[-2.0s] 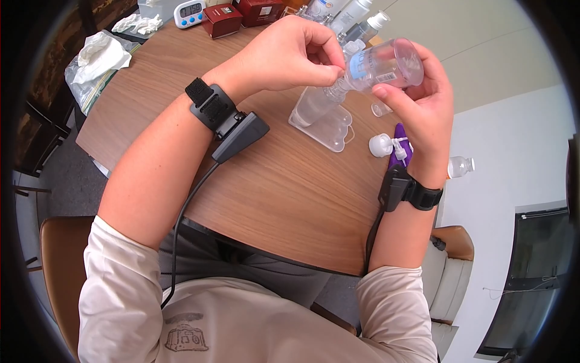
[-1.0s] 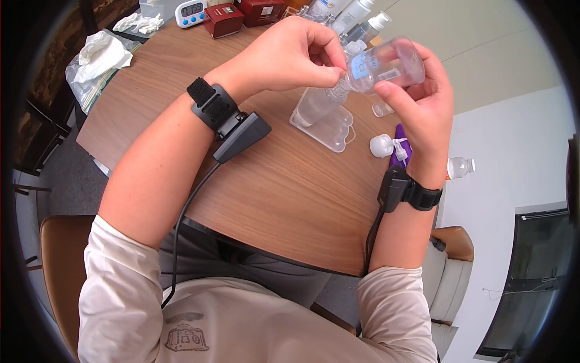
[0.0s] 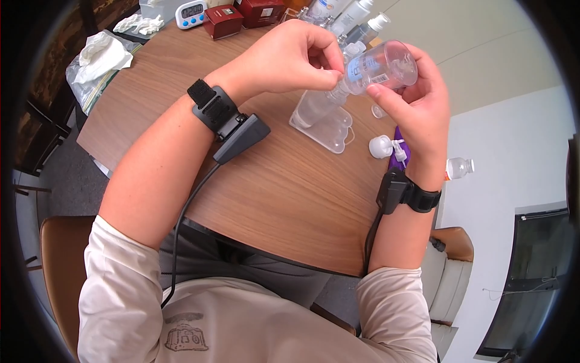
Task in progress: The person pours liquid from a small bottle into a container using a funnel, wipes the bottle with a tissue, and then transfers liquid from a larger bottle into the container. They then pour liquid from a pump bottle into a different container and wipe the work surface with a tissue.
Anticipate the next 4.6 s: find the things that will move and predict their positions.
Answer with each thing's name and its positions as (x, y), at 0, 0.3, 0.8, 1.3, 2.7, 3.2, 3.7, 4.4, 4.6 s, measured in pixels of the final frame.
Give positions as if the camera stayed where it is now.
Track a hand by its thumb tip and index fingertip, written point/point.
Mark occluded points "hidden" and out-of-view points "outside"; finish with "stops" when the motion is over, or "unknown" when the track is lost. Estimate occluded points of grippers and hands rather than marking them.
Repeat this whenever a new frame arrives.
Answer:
small clear bottle with blue label: (379, 68) (378, 67) (381, 65) (392, 59) (411, 127) (393, 153) (386, 178) (366, 168) (388, 174)
white cap with pump tube: (382, 147) (382, 147) (382, 147) (382, 147) (382, 147) (382, 147) (382, 147) (390, 149) (410, 148)
left hand: (332, 79)/(332, 77) (329, 79)/(329, 78) (332, 78)/(329, 75) (333, 75)/(330, 73) (334, 77)/(329, 73) (330, 78)/(329, 71) (367, 158)/(360, 149) (351, 178)/(364, 142) (374, 182)/(382, 142)
right hand: (368, 85)/(386, 44) (366, 86)/(383, 44) (368, 83)/(386, 44) (373, 80)/(396, 40) (382, 132)/(431, 102) (365, 158)/(408, 123) (383, 169)/(403, 135) (380, 154)/(404, 133) (400, 151)/(424, 128)

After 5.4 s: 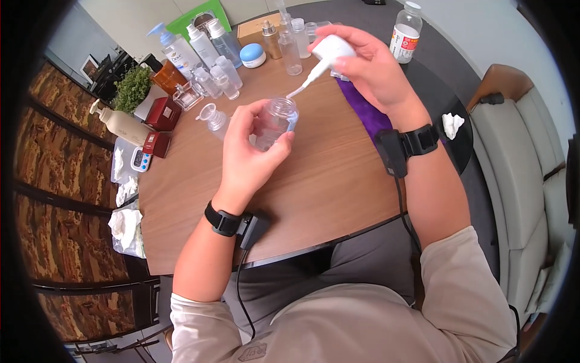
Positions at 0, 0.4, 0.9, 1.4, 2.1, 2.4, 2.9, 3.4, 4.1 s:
small clear bottle with blue label: (275, 123) (278, 131) (280, 131) (287, 132) (287, 131) (289, 131) (292, 134) (292, 136) (357, 88)
white cap with pump tube: (333, 53) (297, 103) (298, 106) (302, 107) (300, 104) (303, 106) (305, 110) (304, 109) (365, 65)
left hand: (283, 135)/(269, 106) (294, 142)/(276, 110) (295, 143)/(279, 112) (297, 147)/(283, 115) (298, 144)/(283, 119) (297, 144)/(283, 117) (303, 147)/(291, 121) (308, 148)/(296, 117) (326, 185)/(323, 179)
right hand: (331, 63)/(314, 33) (311, 122)/(280, 86) (306, 122)/(282, 85) (305, 119)/(295, 94) (307, 112)/(284, 69) (315, 107)/(294, 71) (307, 126)/(289, 93) (307, 124)/(284, 95) (358, 76)/(357, 52)

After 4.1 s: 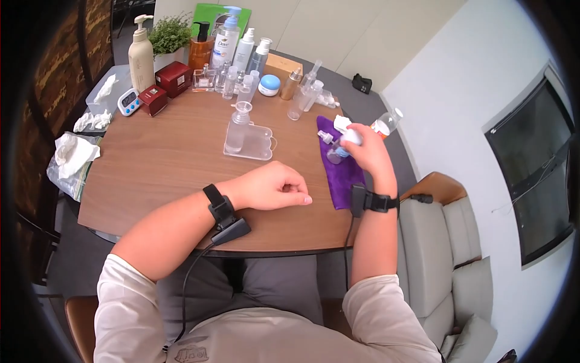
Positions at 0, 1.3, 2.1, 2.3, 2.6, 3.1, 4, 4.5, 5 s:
small clear bottle with blue label: (340, 151) (352, 167) (360, 178) (359, 173) (347, 160) (304, 166) (286, 238) stops
white cap with pump tube: (352, 139) (371, 172) (378, 175) (374, 164) (349, 152) (316, 151) (315, 233) stops
white tissue: (343, 123) (343, 123) (343, 123) (343, 123) (343, 123) (343, 123) (307, 145) (284, 165) (284, 162)
left hand: (309, 202)/(303, 198) (309, 205)/(288, 208) (309, 218)/(293, 217) (308, 215)/(296, 214) (290, 154)/(284, 173) (310, 183)/(306, 151) (295, 255)/(309, 241) stops
right hand: (345, 143)/(351, 128) (373, 158)/(366, 171) (376, 169)/(372, 166) (375, 171)/(369, 161) (360, 163)/(346, 163) (318, 159)/(311, 140) (316, 174)/(316, 159) (290, 201)/(276, 170) (284, 194)/(277, 164)

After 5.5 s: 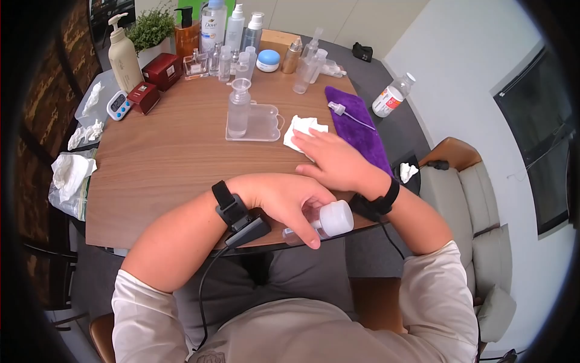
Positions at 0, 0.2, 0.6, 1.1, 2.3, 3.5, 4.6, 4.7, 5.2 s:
small clear bottle with blue label: (303, 229) (302, 230) (300, 232) (298, 235) (316, 147) (330, 164) (325, 151) (325, 153) (328, 185)
white cap with pump tube: (336, 218) (335, 219) (334, 223) (333, 224) (313, 113) (326, 131) (304, 142) (303, 147) (311, 166)
white tissue: (304, 133) (308, 133) (305, 149) (316, 168) (332, 137) (322, 177) (336, 159) (333, 161) (314, 194)
left hand: (314, 250)/(333, 231) (312, 250)/(332, 232) (309, 252)/(334, 234) (308, 251)/(329, 236) (322, 146)/(322, 112) (330, 170)/(338, 120) (324, 154)/(318, 134) (324, 161)/(320, 140) (326, 185)/(327, 168)
right hand: (302, 168)/(298, 139) (307, 168)/(298, 139) (315, 180)/(305, 150) (324, 221)/(307, 185) (335, 148)/(330, 129) (350, 159)/(326, 142) (342, 173)/(341, 150) (345, 167)/(337, 144) (338, 166)/(315, 166)

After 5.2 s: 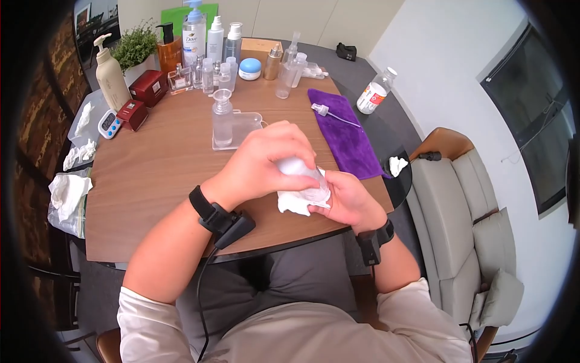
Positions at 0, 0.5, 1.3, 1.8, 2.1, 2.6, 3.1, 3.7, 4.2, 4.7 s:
small clear bottle with blue label: (312, 184) (303, 168) (293, 168) (294, 126) (295, 117) (287, 109) (260, 82) stops
white cap with pump tube: (294, 167) (291, 159) (284, 144) (292, 112) (298, 99) (290, 92) (261, 66) stops
white tissue: (303, 195) (348, 125) (331, 94) stops
left hand: (310, 185)/(309, 167) (308, 179)/(306, 159) (303, 158)/(292, 121) (298, 144)/(288, 116) (315, 172)/(313, 159) (314, 183)/(307, 182) (310, 178)/(299, 179) (266, 131)/(263, 129) (224, 127)/(216, 96) (228, 119)/(222, 97)
right hand: (323, 166)/(300, 168) (352, 104)/(343, 110) (308, 108)/(287, 104) (289, 137)/(287, 115) (290, 111)/(304, 92) (284, 134)/(289, 123) (265, 102)/(260, 96) (282, 102)/(277, 106) (283, 102)/(277, 107) (278, 107)/(274, 112)

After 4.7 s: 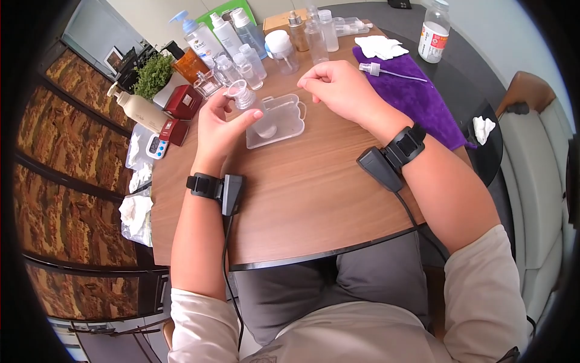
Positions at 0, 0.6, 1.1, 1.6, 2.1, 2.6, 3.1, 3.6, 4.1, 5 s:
left hand: (254, 113)/(242, 92) (259, 107)/(241, 88) (225, 94)/(223, 88) (226, 94)/(223, 85) (228, 94)/(225, 87) (220, 92)/(218, 86) (220, 95)/(220, 93) (219, 95)/(218, 93) (224, 99)/(223, 96) (223, 97)/(218, 92)

